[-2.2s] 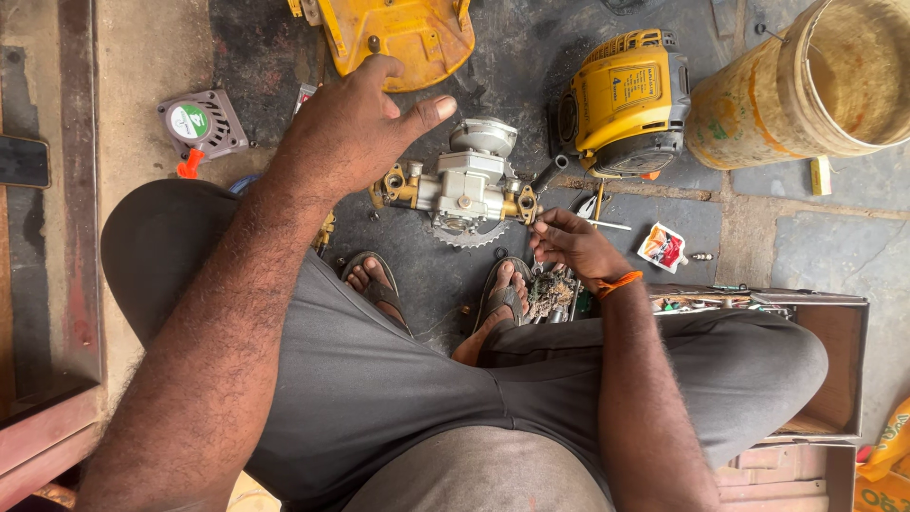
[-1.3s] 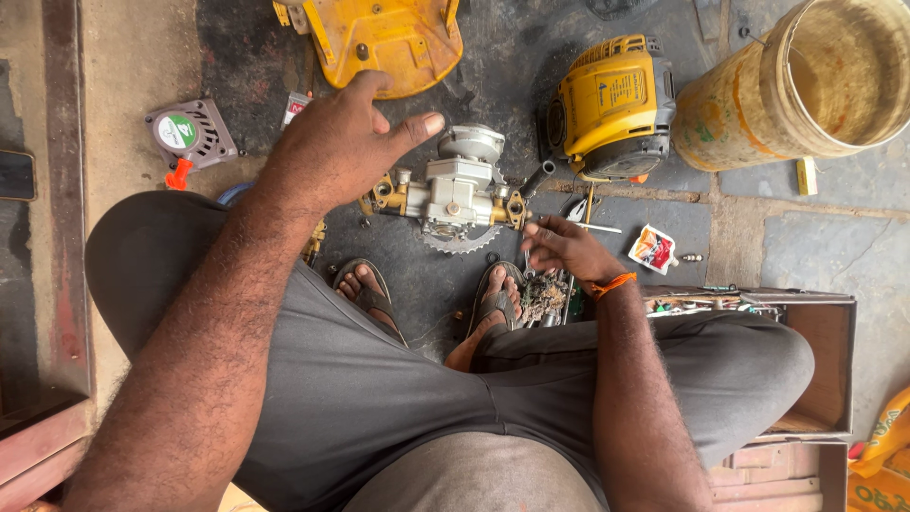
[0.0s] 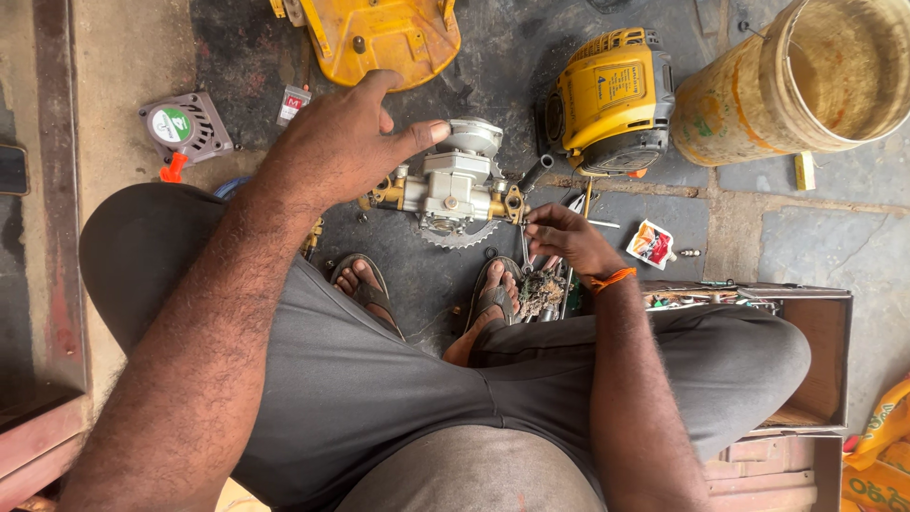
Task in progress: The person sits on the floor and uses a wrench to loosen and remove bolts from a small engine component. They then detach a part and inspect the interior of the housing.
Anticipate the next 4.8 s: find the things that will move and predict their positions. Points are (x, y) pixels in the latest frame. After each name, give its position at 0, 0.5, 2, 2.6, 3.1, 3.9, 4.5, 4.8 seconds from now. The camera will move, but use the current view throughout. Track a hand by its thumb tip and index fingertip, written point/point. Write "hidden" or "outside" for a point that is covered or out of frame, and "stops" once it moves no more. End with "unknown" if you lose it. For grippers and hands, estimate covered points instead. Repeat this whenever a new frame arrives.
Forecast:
left hand: (438, 134)/(388, 86) (438, 133)/(390, 83) (449, 134)/(401, 88) (451, 141)/(404, 94) (448, 141)/(401, 94) (453, 145)/(407, 99) stops
right hand: (533, 226)/(527, 224) (546, 209)/(533, 223) (536, 216)/(528, 229) (542, 215)/(535, 233) (544, 218)/(539, 223) (536, 194)/(538, 208) (534, 191)/(537, 200) (539, 193)/(535, 197)

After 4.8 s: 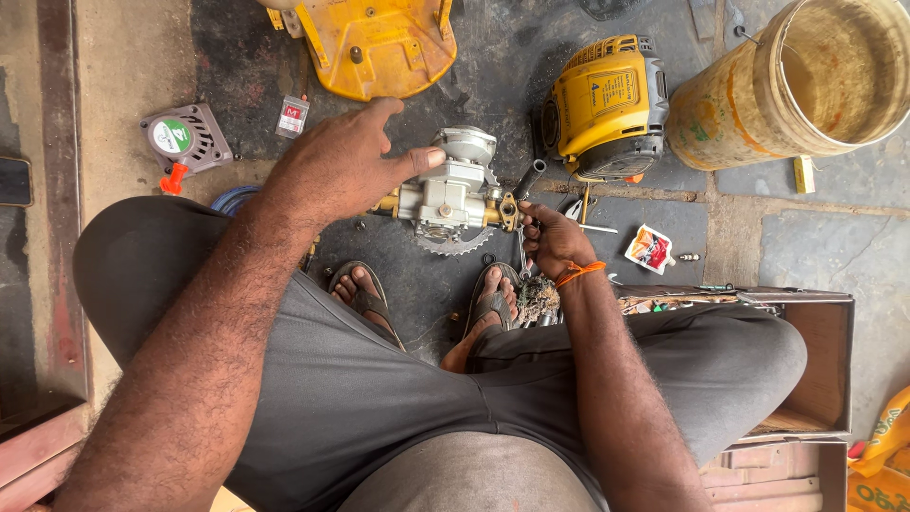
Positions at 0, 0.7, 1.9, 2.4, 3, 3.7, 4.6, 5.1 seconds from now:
left hand: (435, 156)/(387, 110) (439, 161)/(389, 112) (441, 170)/(396, 117) (446, 170)/(403, 118) (445, 183)/(403, 130) (446, 188)/(405, 137) (440, 194)/(398, 140) (409, 192)/(379, 138)
right hand: (527, 204)/(524, 208) (534, 204)/(525, 204) (532, 203)/(534, 208) (537, 202)/(536, 209) (533, 209)/(530, 218) (524, 210)/(520, 219) (527, 213)/(519, 212) (503, 209)/(495, 215)

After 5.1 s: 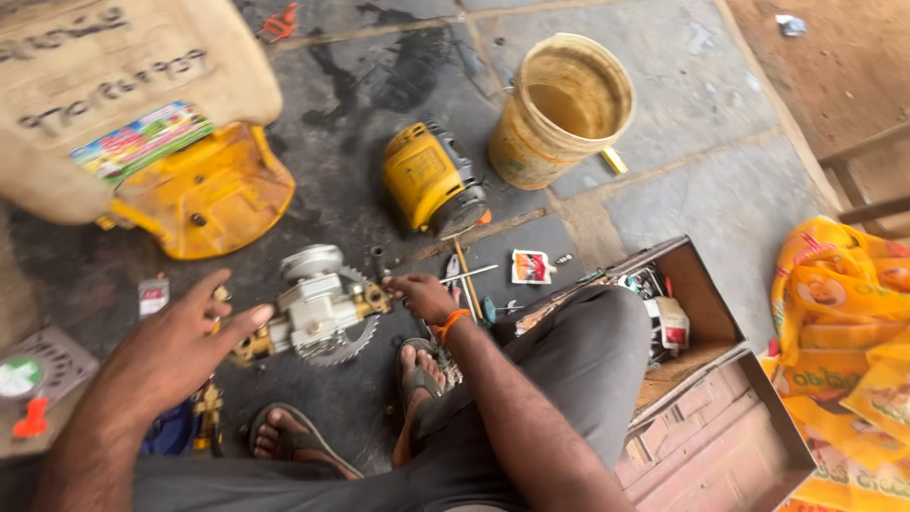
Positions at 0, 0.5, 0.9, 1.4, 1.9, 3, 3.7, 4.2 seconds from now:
left hand: (267, 315)/(221, 275) (240, 315)/(194, 281) (249, 310)/(207, 272) (246, 293)/(199, 257) (246, 289)/(197, 256) (249, 283)/(203, 254) stops
right hand: (393, 282)/(391, 291) (374, 280)/(373, 287) (378, 279)/(374, 285) (377, 267)/(377, 271) (380, 265)/(374, 269) (376, 261)/(383, 269) (379, 260)/(376, 264) (385, 259)/(378, 262)

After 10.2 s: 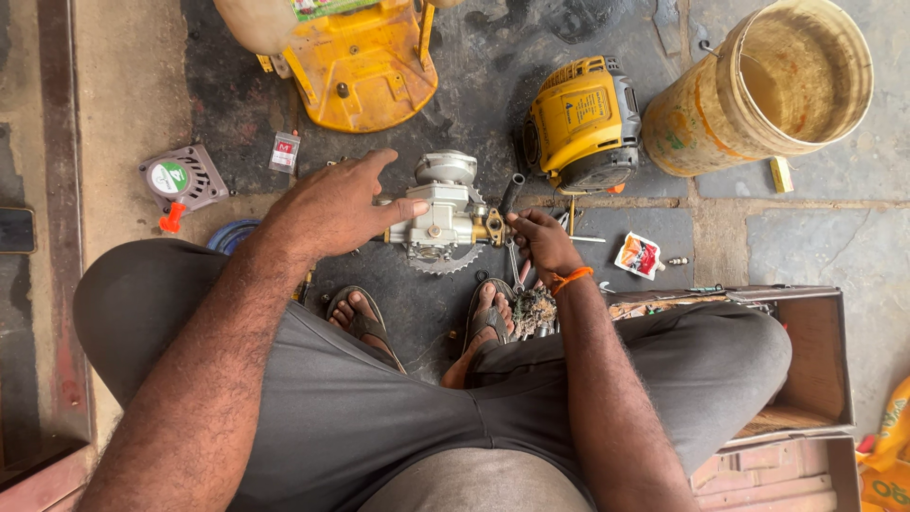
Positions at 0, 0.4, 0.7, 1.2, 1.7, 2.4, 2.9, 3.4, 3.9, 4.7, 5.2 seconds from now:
silver pump housing with brass ends: (441, 212) (441, 212) (441, 212) (441, 212) (441, 212) (443, 212) (444, 211) (445, 211) (419, 199) stops
small dark hex wrench: hidden hidden hidden hidden hidden hidden hidden (521, 224) (572, 223) hidden hidden
left hand: (420, 203)/(381, 155) (420, 204)/(381, 153) (420, 206)/(383, 155) (423, 203)/(384, 155) (423, 207)/(386, 156) (451, 251)/(408, 177) (452, 259)/(411, 181) (452, 258)/(412, 182) (464, 237)/(424, 153) (121, 256)/(113, 239) (248, 347)/(232, 346)
right hand: (511, 217)/(516, 223) (512, 214)/(513, 224) (511, 215)/(513, 222) (515, 217)/(516, 223) (517, 221)/(513, 228) (518, 211)/(516, 215) (521, 211)/(521, 220) (523, 210)/(522, 220) (587, 194)/(588, 201) (624, 142)/(610, 149) (621, 168)/(610, 175)

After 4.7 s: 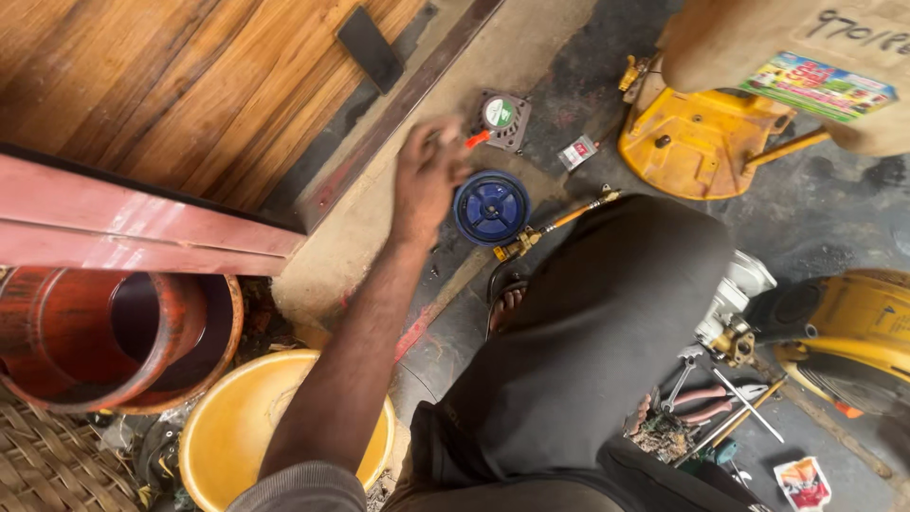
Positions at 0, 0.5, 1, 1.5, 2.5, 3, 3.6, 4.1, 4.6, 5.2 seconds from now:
silver pump housing with brass ends: (728, 299) (728, 299) (728, 299) (728, 299) (662, 303) (651, 306) (691, 224) (675, 274) (669, 304) (662, 306)
black manifold pipe with hose stub: (713, 333) (713, 333) (713, 333) (713, 333) (651, 368) (645, 370) (708, 355) (691, 313) (730, 312) (730, 312)
left hand: (444, 151)/(448, 136) (412, 262)/(404, 252) (431, 175)/(426, 182) (746, 225)/(704, 177) (707, 301)/(692, 270) (695, 294)/(676, 266) (691, 146)/(660, 149) (681, 221)/(650, 222) (650, 258)/(626, 269) (625, 289)/(614, 306)
right hand: (909, 398)/(877, 388) (867, 412)/(839, 405) (800, 388)/(784, 378) (740, 330)/(724, 324) (683, 361)/(675, 359) (680, 364)/(672, 359) (734, 356)/(724, 344) (686, 349)/(701, 355) (704, 338)/(690, 337) (673, 340)/(697, 323)

